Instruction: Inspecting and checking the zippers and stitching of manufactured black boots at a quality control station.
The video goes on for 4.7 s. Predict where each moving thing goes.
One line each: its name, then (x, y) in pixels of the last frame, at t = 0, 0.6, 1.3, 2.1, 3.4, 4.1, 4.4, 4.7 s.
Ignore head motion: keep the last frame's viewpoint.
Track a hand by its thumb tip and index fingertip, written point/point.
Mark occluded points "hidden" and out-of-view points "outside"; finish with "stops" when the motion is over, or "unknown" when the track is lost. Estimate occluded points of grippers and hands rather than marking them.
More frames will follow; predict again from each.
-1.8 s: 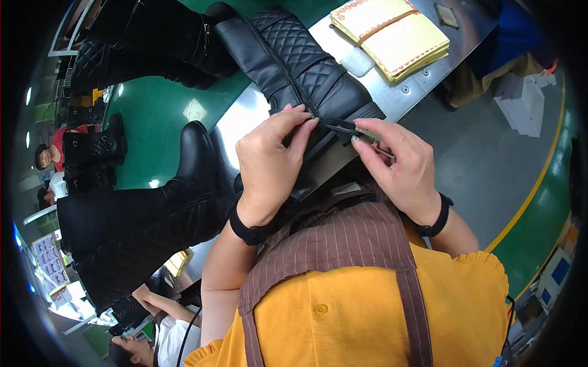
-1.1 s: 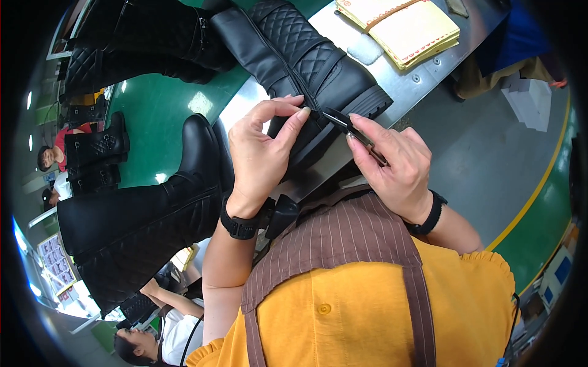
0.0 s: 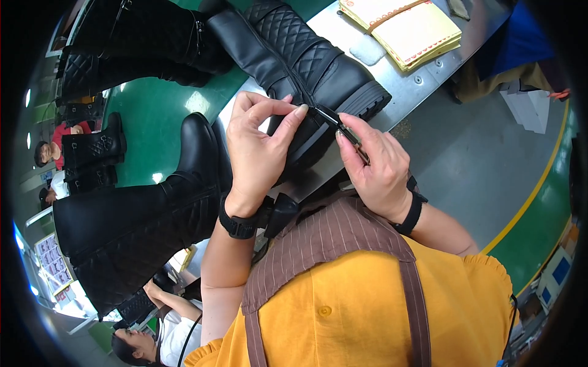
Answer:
thread snips: (345, 131) (350, 125) (357, 131) (386, 107) (349, 137) (344, 110) (356, 134) (351, 136)
left hand: (302, 110)/(294, 108) (309, 111)/(301, 112) (311, 114)/(302, 111) (296, 117)/(282, 93) (307, 119)/(296, 89) stops
right hand: (343, 138)/(347, 112) (346, 129)/(354, 101) (356, 138)/(355, 112) (376, 112)/(387, 83) (354, 139)/(336, 120) (338, 112)/(337, 89) (356, 136)/(348, 114) (354, 138)/(340, 120)

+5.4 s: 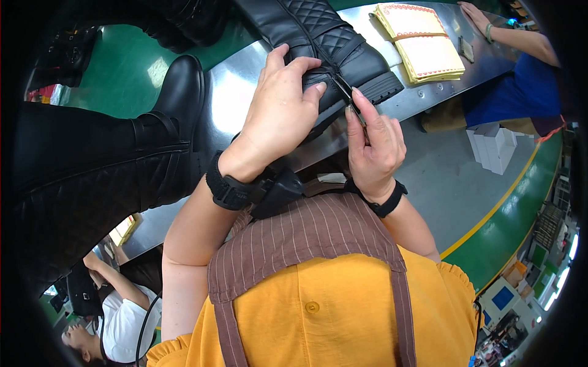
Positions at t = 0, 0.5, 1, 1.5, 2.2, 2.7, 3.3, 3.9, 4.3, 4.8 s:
black quilted boot: (320, 39) (329, 42) (328, 40) (329, 43) (377, 37) (361, 28) (382, 17) (366, 51) (394, 48) (433, 6)
black quilted boot: (110, 161) (110, 161) (110, 161) (110, 161) (110, 161) (110, 161) (119, 141) (144, 153) (137, 142) (142, 147)
left hand: (321, 88)/(315, 63) (328, 90)/(329, 62) (325, 136)/(307, 65) (317, 138)/(308, 68) (274, 148)/(291, 86) (297, 151)/(274, 73) (199, 179)/(179, 157) (208, 178)/(205, 144) (203, 178)/(202, 135) (216, 166)/(210, 136)
right hand: (352, 108)/(359, 87) (471, 31)/(476, 14) (349, 91)/(352, 78) (332, 34)/(341, 27) unknown

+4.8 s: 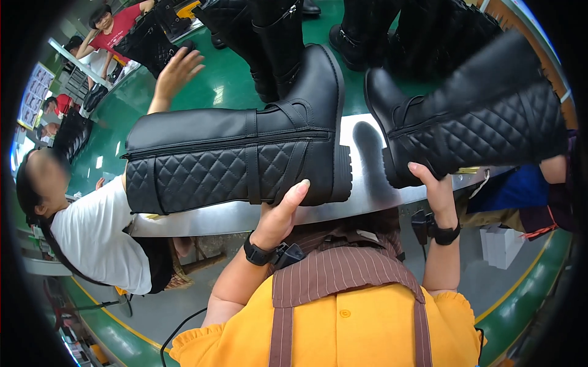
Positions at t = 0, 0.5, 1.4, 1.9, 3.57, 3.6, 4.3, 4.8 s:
black quilted boot: (455, 124) (434, 100) stops
black quilted boot: (248, 149) (252, 148) (249, 154) (255, 158) (241, 182) (241, 182) (255, 155) (245, 177)
left hand: (304, 187)/(304, 167) (311, 202)/(313, 178) (311, 205)/(310, 184) (318, 206)/(319, 186) (308, 217)/(309, 198) (308, 219)/(308, 200) (303, 205)/(306, 181) (308, 215)/(307, 195)
right hand: (413, 166)/(412, 149) (385, 193)/(393, 174) (404, 134)/(402, 133) (337, 161)/(335, 151) (333, 169)/(337, 158) (333, 168)/(338, 158) (361, 201)/(366, 195) (356, 190)/(370, 166)

